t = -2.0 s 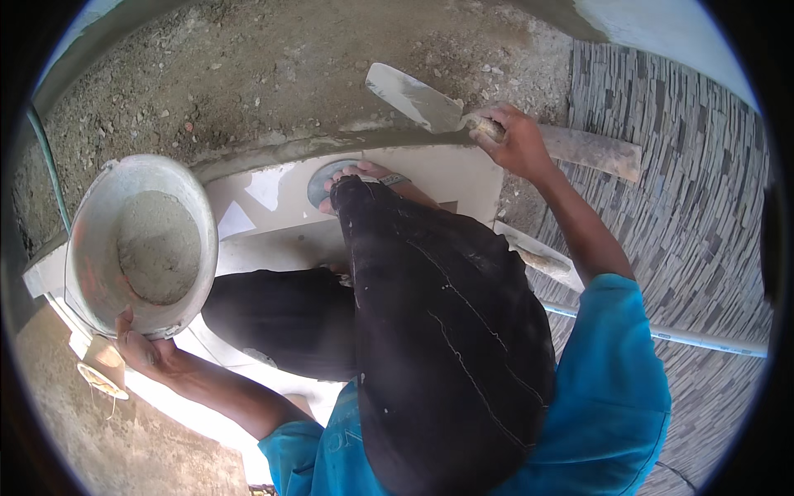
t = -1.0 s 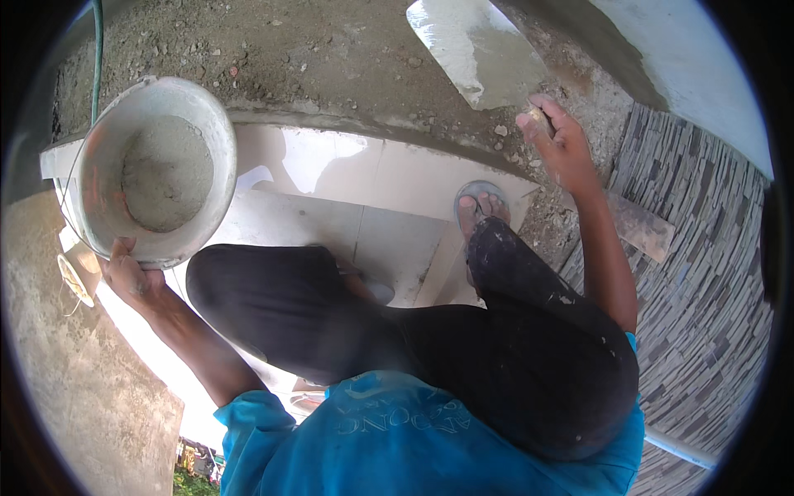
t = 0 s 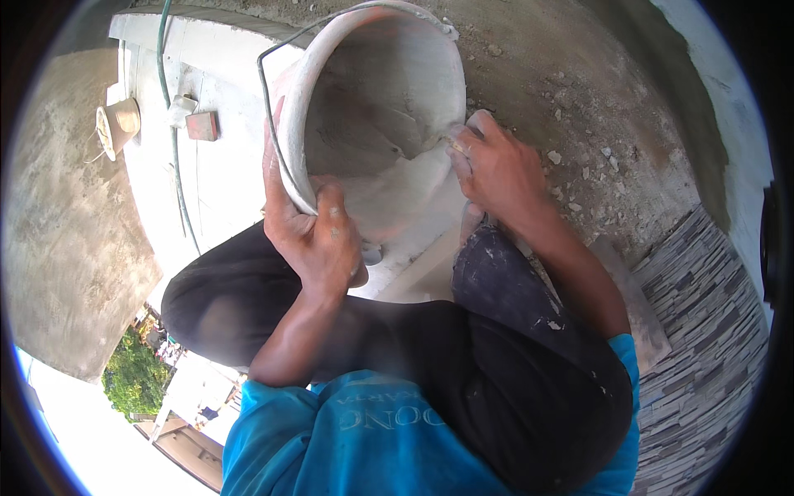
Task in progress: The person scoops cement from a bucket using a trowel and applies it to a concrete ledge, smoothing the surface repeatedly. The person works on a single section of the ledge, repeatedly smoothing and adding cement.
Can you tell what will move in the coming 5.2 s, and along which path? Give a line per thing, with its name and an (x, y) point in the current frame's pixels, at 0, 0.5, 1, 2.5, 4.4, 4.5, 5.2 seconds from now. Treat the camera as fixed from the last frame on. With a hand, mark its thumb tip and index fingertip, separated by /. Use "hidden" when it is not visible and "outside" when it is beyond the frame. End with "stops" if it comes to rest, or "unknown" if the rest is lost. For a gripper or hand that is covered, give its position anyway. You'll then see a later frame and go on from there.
cement-coated plastic bucket with wire handle: (372, 122) (338, 106) (279, 122) (237, 118) (261, 113) (267, 116) (374, 120)
steel masonry trowel with wooden handle: (399, 131) (439, 107) (494, 103) (443, 112) (468, 98) (480, 93) (392, 139)
left hand: (325, 194)/(285, 128) (283, 158)/(249, 110) (218, 178)/(204, 165) (198, 180)/(191, 172) (198, 178)/(185, 160) (204, 180)/(186, 156) (333, 185)/(286, 117)
right hand: (462, 155)/(460, 137) (503, 153)/(501, 129) (532, 135)/(533, 118) (494, 142)/(491, 121) (516, 139)/(517, 122) (527, 138)/(529, 121) (454, 158)/(451, 134)

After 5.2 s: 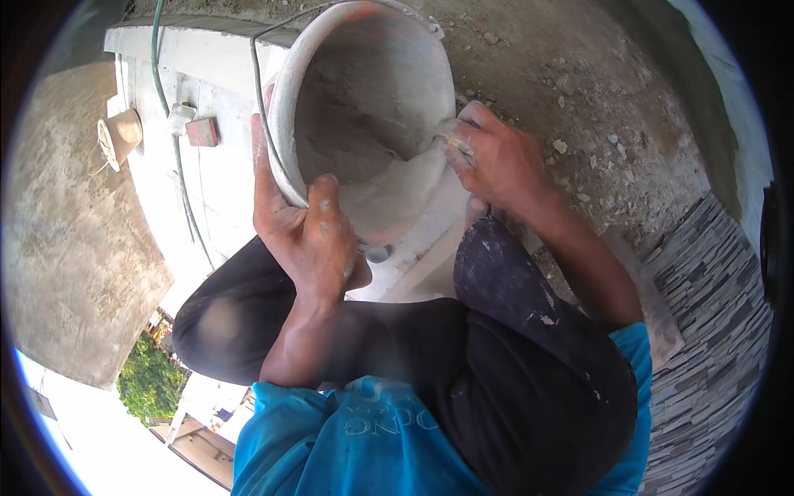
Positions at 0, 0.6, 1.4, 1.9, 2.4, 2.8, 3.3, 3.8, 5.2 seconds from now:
cement-coated plastic bucket with wire handle: (362, 119) (331, 115) (271, 118) (268, 119) (267, 117) (266, 115) (264, 116) (261, 114) (257, 108)
steel masonry trowel with wooden handle: (387, 136) (413, 108) (499, 109) (493, 116) (475, 118) (477, 128) (505, 127) (516, 142) (543, 160)
left hand: (323, 189)/(272, 122) (282, 166)/(246, 117) (203, 174)/(202, 156) (201, 176)/(201, 160) (198, 168)/(195, 155) (197, 167)/(194, 154) (199, 166)/(194, 155) (198, 167)/(195, 153) (192, 161)/(196, 145)
right hand: (453, 153)/(448, 128) (488, 147)/(486, 120) (535, 137)/(535, 122) (532, 139)/(532, 124) (523, 140)/(522, 124) (525, 146)/(523, 131) (551, 155)/(551, 136) (556, 166)/(557, 149) (581, 186)/(581, 169)

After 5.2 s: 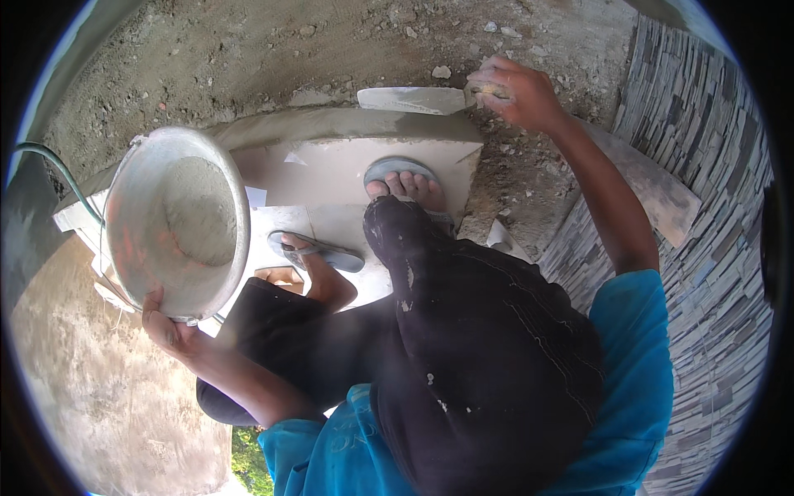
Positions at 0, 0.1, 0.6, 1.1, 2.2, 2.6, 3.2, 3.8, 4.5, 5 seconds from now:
steel masonry trowel with wooden handle: (426, 99) (437, 94) (431, 109) (433, 125) (370, 89) (327, 80) (325, 91) (315, 109) (414, 91) (400, 98)
right hand: (481, 97)/(471, 80) (487, 92)/(477, 76) (481, 103)/(471, 86) (489, 113)/(480, 100) (426, 86)/(419, 71) (377, 70)/(371, 56) (372, 79)/(365, 65) (373, 91)/(364, 75) (467, 89)/(461, 72) (450, 90)/(440, 75)

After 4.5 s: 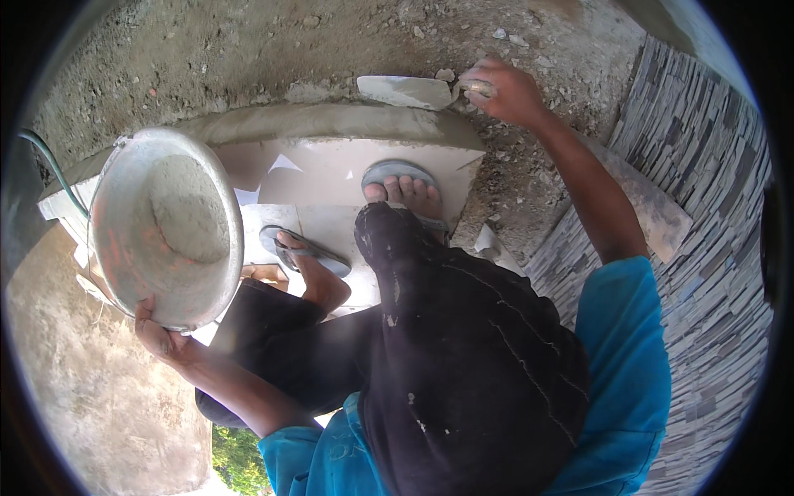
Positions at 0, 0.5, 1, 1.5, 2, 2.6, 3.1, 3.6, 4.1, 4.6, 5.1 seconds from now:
cement-coated plastic bucket with wire handle: (166, 228) (166, 224) (166, 225) (167, 220) (216, 209) (238, 213) (219, 204) (196, 199) (193, 204) stops
steel masonry trowel with wooden handle: (417, 92) (402, 98) (405, 128) (440, 142) (338, 138) (293, 175) (431, 105) (483, 94) (470, 105) (460, 120) (480, 142)
left hand: (149, 297)/(148, 284) (149, 294)/(145, 279) (150, 294)/(146, 280) (147, 292)/(145, 277) (190, 304)/(157, 270) (238, 292)/(182, 241) (179, 282)/(150, 249) (157, 278)/(143, 253) (155, 280)/(146, 262) stops
right hand: (471, 94)/(466, 77) (453, 94)/(444, 77) (467, 114)/(459, 101) (501, 132)/(493, 115) (433, 138)/(421, 105) (366, 160)/(360, 141) (504, 130)/(499, 99) (522, 105)/(518, 86) (515, 105)/(508, 91) (524, 118)/(515, 107) (537, 140)/(532, 125)

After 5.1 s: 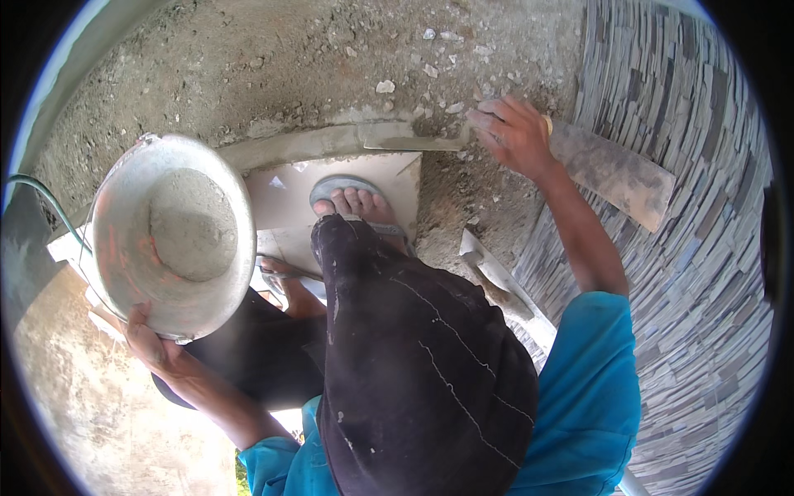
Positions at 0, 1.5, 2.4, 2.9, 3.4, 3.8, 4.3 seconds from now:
cement-coated plastic bucket with wire handle: (174, 237) (177, 238) (132, 195) (168, 81) (194, 99) (226, 194) (382, 179)
steel masonry trowel with wooden handle: (424, 144) (404, 121) (414, 106) (368, 13) (327, 62) (358, 118) (390, 121)
left hand: (142, 302)/(140, 289) (143, 304)/(143, 291) (93, 278)/(89, 261) (120, 143)/(106, 107) (157, 140)/(141, 51) (187, 218)/(123, 129) (270, 234)/(244, 165)
right hand: (484, 130)/(473, 115) (453, 106)/(442, 94) (472, 108)/(461, 91) (421, 99)/(422, 54) (409, 157)/(440, 117) (428, 202)/(456, 177) (420, 195)/(431, 170)

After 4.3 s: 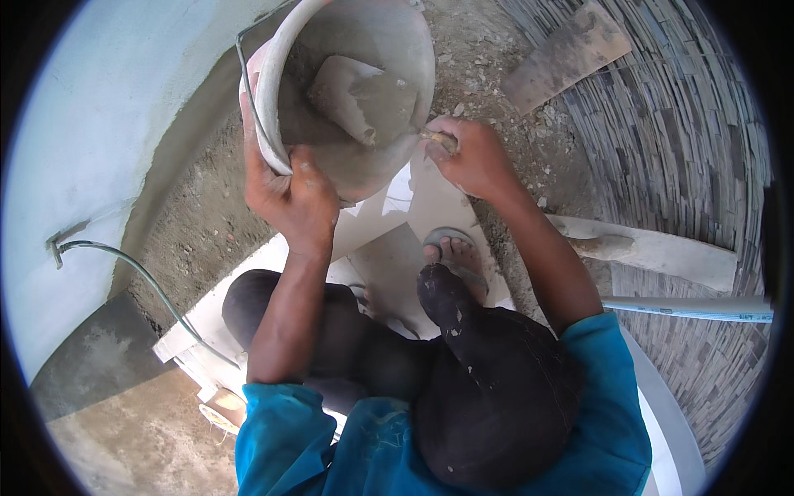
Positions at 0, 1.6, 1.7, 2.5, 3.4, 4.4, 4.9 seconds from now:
cement-coated plastic bucket with wire handle: (344, 97) (190, 176) (191, 176) (196, 168) (199, 168) (238, 169) (383, 175)
steel masonry trowel with wooden handle: (375, 107) (445, 163) (445, 163) (459, 181) (452, 174) (497, 177) (422, 175)
left hand: (295, 150)/(272, 111) (154, 239)/(155, 220) (156, 239)/(156, 222) (160, 224)/(154, 210) (165, 226)/(161, 211) (190, 225)/(181, 207) (328, 230)/(306, 180)
right hand: (426, 145)/(430, 131) (470, 189)/(473, 177) (470, 189)/(473, 177) (486, 204)/(491, 191) (476, 207)/(482, 194) (515, 223)/(520, 206) (494, 195)/(490, 165)

